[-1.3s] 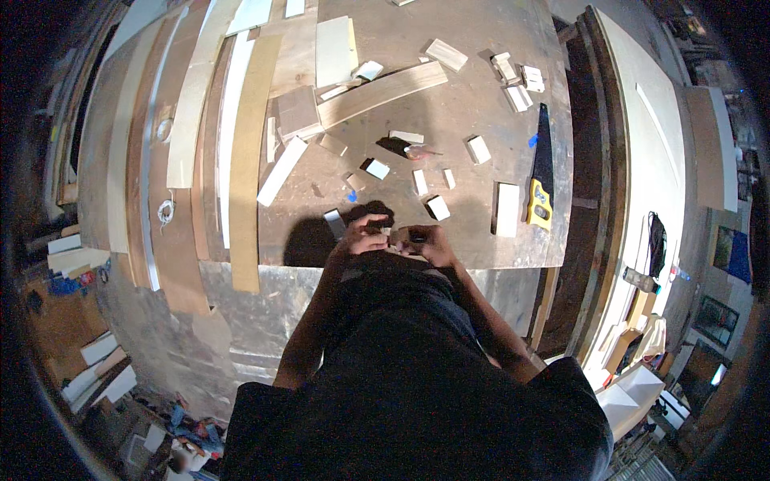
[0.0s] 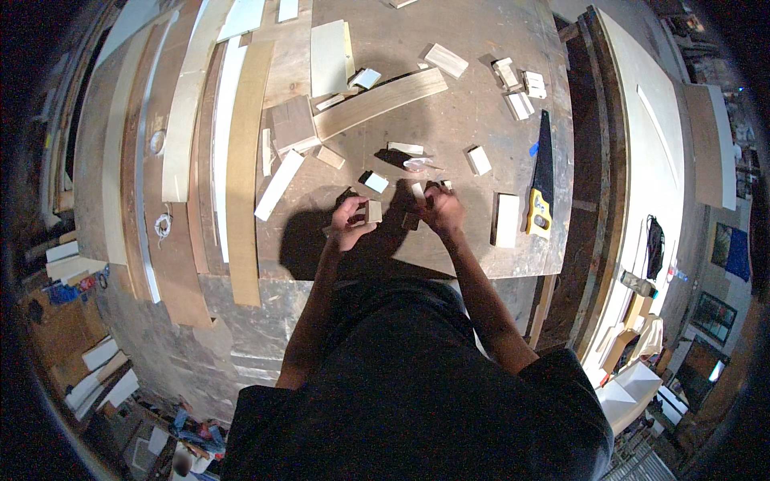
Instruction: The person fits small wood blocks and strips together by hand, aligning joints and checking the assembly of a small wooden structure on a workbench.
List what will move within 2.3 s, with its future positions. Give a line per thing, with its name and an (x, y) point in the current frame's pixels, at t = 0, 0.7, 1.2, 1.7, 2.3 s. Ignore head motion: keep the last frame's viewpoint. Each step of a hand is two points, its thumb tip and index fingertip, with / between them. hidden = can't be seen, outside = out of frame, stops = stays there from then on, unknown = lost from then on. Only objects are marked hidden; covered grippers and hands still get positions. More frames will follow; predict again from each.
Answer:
small square wood block: (374, 212) (377, 223) (396, 221) (373, 214) (372, 202)
small flat wood piece: (410, 221) (408, 226) (402, 225) (377, 219) (376, 207)
left hand: (375, 225)/(367, 199) (377, 234)/(373, 210) (389, 214)/(397, 221) (362, 213)/(372, 208) (362, 208)/(368, 195)
right hand: (419, 203)/(429, 195) (404, 230)/(410, 214) (397, 236)/(397, 212) (433, 170)/(437, 157) (435, 161)/(435, 162)

